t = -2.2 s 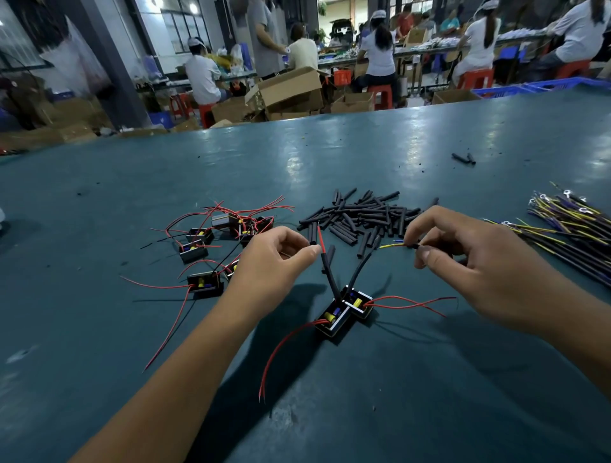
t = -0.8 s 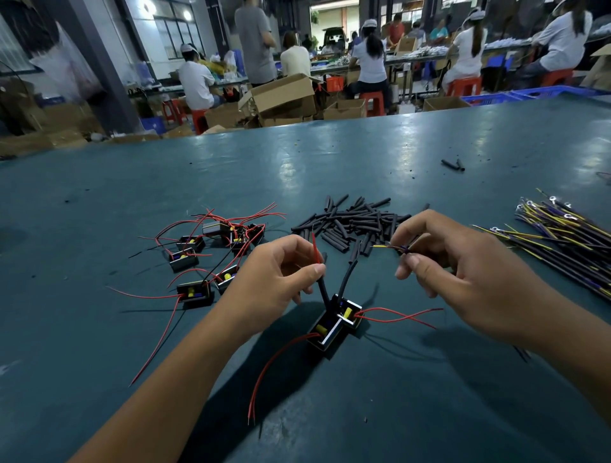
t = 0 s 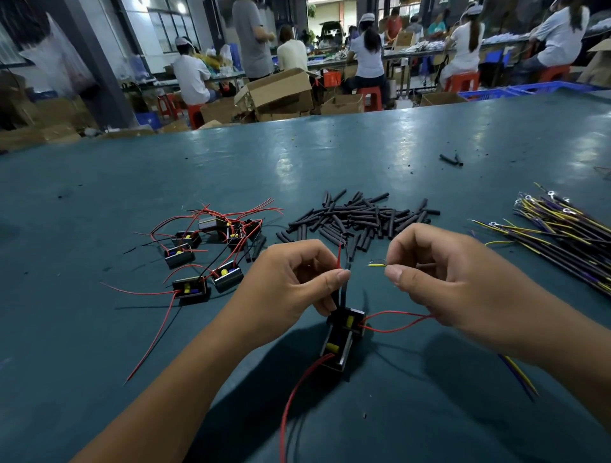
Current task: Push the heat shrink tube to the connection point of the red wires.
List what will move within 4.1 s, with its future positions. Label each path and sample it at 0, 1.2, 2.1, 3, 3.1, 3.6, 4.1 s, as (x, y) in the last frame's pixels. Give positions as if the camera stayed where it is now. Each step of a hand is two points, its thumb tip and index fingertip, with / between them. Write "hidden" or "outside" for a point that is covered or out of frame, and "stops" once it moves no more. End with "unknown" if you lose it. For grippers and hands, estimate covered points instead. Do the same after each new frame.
black cable with yellow and purple wires: (458, 315) (440, 344) (435, 350) (397, 291) (397, 285) (405, 285) (405, 286)
left hand: (345, 273)/(336, 279) (363, 280)/(361, 291) (362, 276)/(359, 278) (347, 270)/(345, 297) (346, 264)/(344, 289) (352, 273)/(351, 254) (347, 264)/(345, 261)
right hand: (385, 269)/(393, 272) (379, 257)/(372, 261) (369, 260)/(371, 264) (358, 282)/(357, 281) (361, 278)/(361, 280) (364, 279)/(365, 281) (363, 281)/(363, 284)

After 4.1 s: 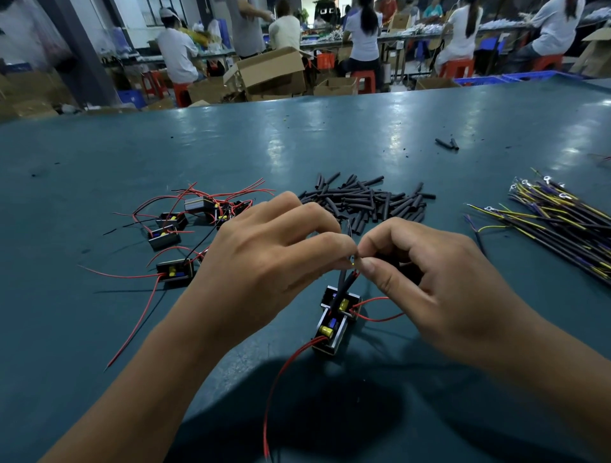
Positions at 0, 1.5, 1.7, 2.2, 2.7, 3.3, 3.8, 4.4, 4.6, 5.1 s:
pair of black modules with red wires and sleeves: (336, 318) (333, 316) (335, 318) (338, 318) (339, 319) (338, 319) (339, 320) (343, 319) (342, 320) (366, 319)
black cable with yellow and purple wires: (403, 267) (399, 263) (402, 263) (403, 269) (400, 271) (403, 266) (404, 270) (414, 262) (413, 260) (422, 246)
left hand: (342, 244)/(339, 241) (332, 241)/(344, 239) (345, 248)/(350, 239) (346, 237)/(342, 239) (349, 252)/(337, 275) (340, 252)/(350, 240) (339, 251)/(349, 243) (342, 253)/(356, 229) (346, 261)/(364, 232) (347, 262)/(379, 216)
right hand: (358, 262)/(358, 266) (359, 258)/(359, 259) (357, 258)/(358, 261) (353, 262)/(359, 264) (356, 262)/(352, 260) (361, 259)/(361, 263) (359, 264)/(358, 269) (365, 256)/(364, 260) (366, 254)/(365, 258) (384, 230)/(376, 245)

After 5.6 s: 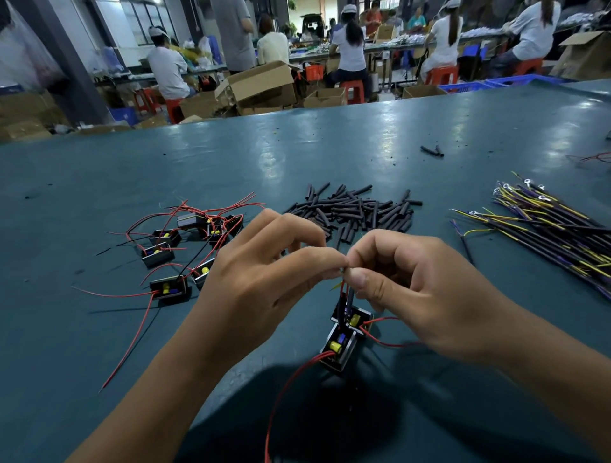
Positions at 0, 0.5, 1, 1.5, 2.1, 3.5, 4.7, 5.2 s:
pair of black modules with red wires and sleeves: (346, 334) (343, 336) (343, 334) (345, 335) (345, 336) (346, 335) (344, 334) (320, 341)
black cable with yellow and purple wires: (391, 275) (392, 280) (373, 278) (395, 274) (391, 276) (387, 275) (441, 297) (429, 302)
left hand: (328, 252)/(333, 249) (334, 255)/(330, 259) (334, 270)/(325, 291) (333, 265)/(337, 255) (338, 262)/(332, 274) (340, 268)/(333, 283) (352, 291)/(351, 286) (305, 244)/(290, 271)
right hand: (348, 277)/(348, 284) (344, 279)/(346, 286) (345, 276)/(341, 275) (349, 275)/(352, 278) (345, 276)/(348, 278) (351, 271)/(350, 270) (384, 256)/(371, 254) (380, 260)/(368, 254)

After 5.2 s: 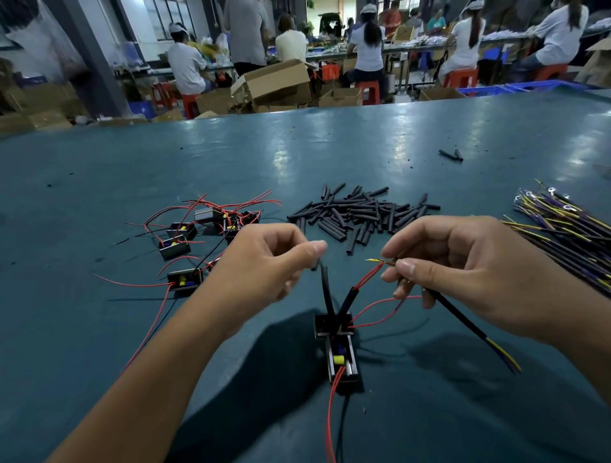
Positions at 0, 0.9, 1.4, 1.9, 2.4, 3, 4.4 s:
black cable with yellow and purple wires: (452, 308) (457, 297) (438, 288) (441, 304) (444, 302) (450, 300) (430, 286)
left hand: (325, 244)/(308, 269) (360, 259)/(365, 273) (371, 272)/(371, 285) (377, 277)/(377, 287) (386, 284)/(395, 298) (381, 269)/(386, 273) (374, 272)/(372, 262)
right hand: (402, 264)/(389, 257) (394, 270)/(392, 262) (392, 259)/(388, 249) (400, 264)/(376, 273) (391, 259)/(385, 270) (388, 260)/(384, 275) (379, 263)/(383, 275)

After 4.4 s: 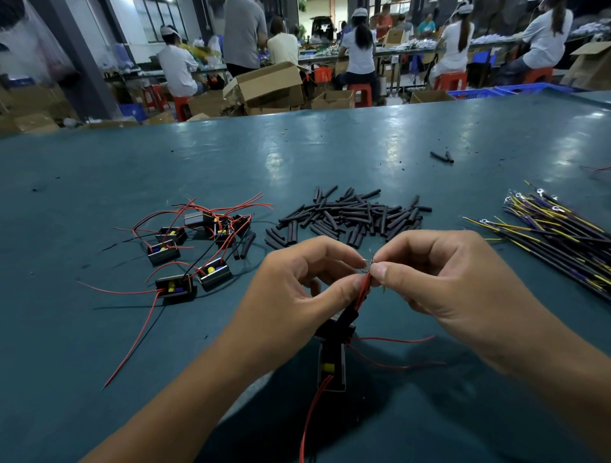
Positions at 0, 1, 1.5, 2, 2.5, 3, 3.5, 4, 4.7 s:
black cable with yellow and purple wires: (420, 291) (405, 289) (393, 287) (408, 284) (387, 292) (413, 283) (416, 285) (408, 288) (407, 289)
left hand: (364, 277)/(363, 267) (356, 267)/(339, 294) (349, 266)/(346, 299) (351, 274)/(350, 263) (349, 283)/(342, 301) (330, 269)/(348, 276) (348, 273)/(352, 256) (357, 278)/(344, 284) (361, 281)/(342, 297)
right hand: (369, 268)/(373, 280) (361, 289)/(364, 294) (362, 281)/(368, 288) (368, 282)/(371, 287) (362, 278)/(366, 286) (366, 279)/(372, 288) (367, 283)/(370, 289) (364, 288)/(364, 291) (362, 289)/(362, 293)

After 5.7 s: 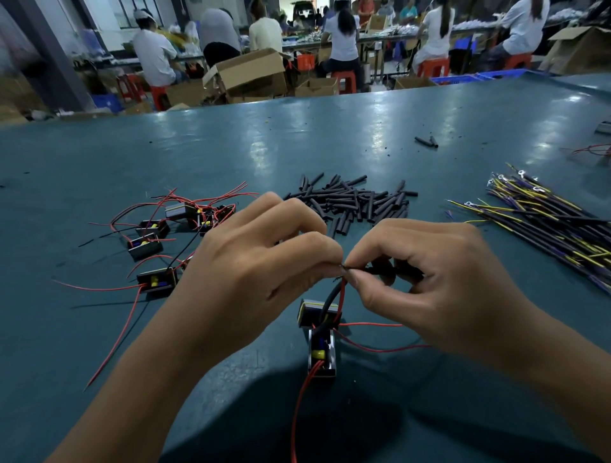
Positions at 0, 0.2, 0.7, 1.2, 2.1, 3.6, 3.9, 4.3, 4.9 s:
left hand: (339, 252)/(328, 252) (344, 265)/(334, 282) (321, 260)/(330, 246) (336, 253)/(328, 253) (329, 261)/(328, 246) (332, 245)/(327, 247) (332, 258)/(326, 240) (334, 260)/(334, 264) (322, 250)/(329, 238)

